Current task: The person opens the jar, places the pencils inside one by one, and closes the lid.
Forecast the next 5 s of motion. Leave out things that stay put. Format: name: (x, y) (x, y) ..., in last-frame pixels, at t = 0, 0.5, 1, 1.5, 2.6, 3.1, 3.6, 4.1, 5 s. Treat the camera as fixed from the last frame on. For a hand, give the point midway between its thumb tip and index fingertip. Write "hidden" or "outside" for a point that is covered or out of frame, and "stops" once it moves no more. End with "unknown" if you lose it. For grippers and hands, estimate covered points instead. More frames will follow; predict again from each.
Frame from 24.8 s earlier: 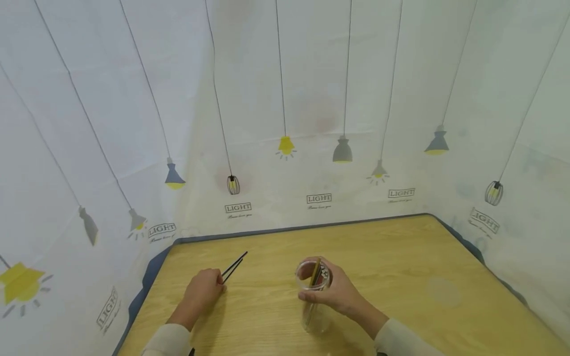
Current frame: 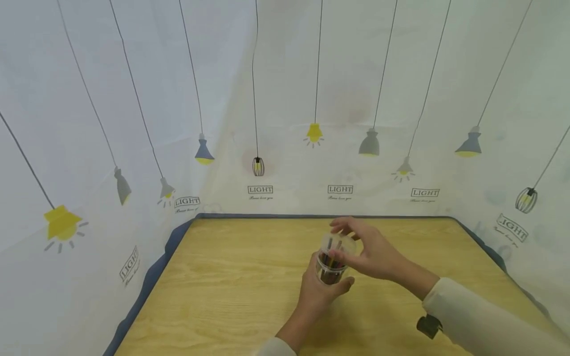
left hand: (340, 257) (339, 257) (339, 257) (321, 240) (324, 232) (317, 233) (336, 253) stops
right hand: (329, 235) (325, 237) (324, 237) (332, 233) (338, 233) (334, 233) (322, 237) (323, 247) (324, 248)

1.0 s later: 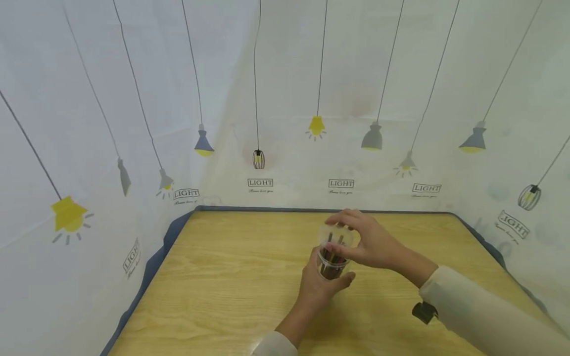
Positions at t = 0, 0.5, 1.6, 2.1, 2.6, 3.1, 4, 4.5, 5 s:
translucent round lid: (336, 237) (343, 236) (348, 235) (346, 237) (333, 239) (334, 245) stops
left hand: (340, 252) (323, 235) (326, 227) (318, 228) (337, 249) (336, 250) (336, 251) stops
right hand: (326, 232) (334, 228) (340, 228) (336, 228) (324, 233) (324, 242) (326, 243) (319, 246) (320, 242)

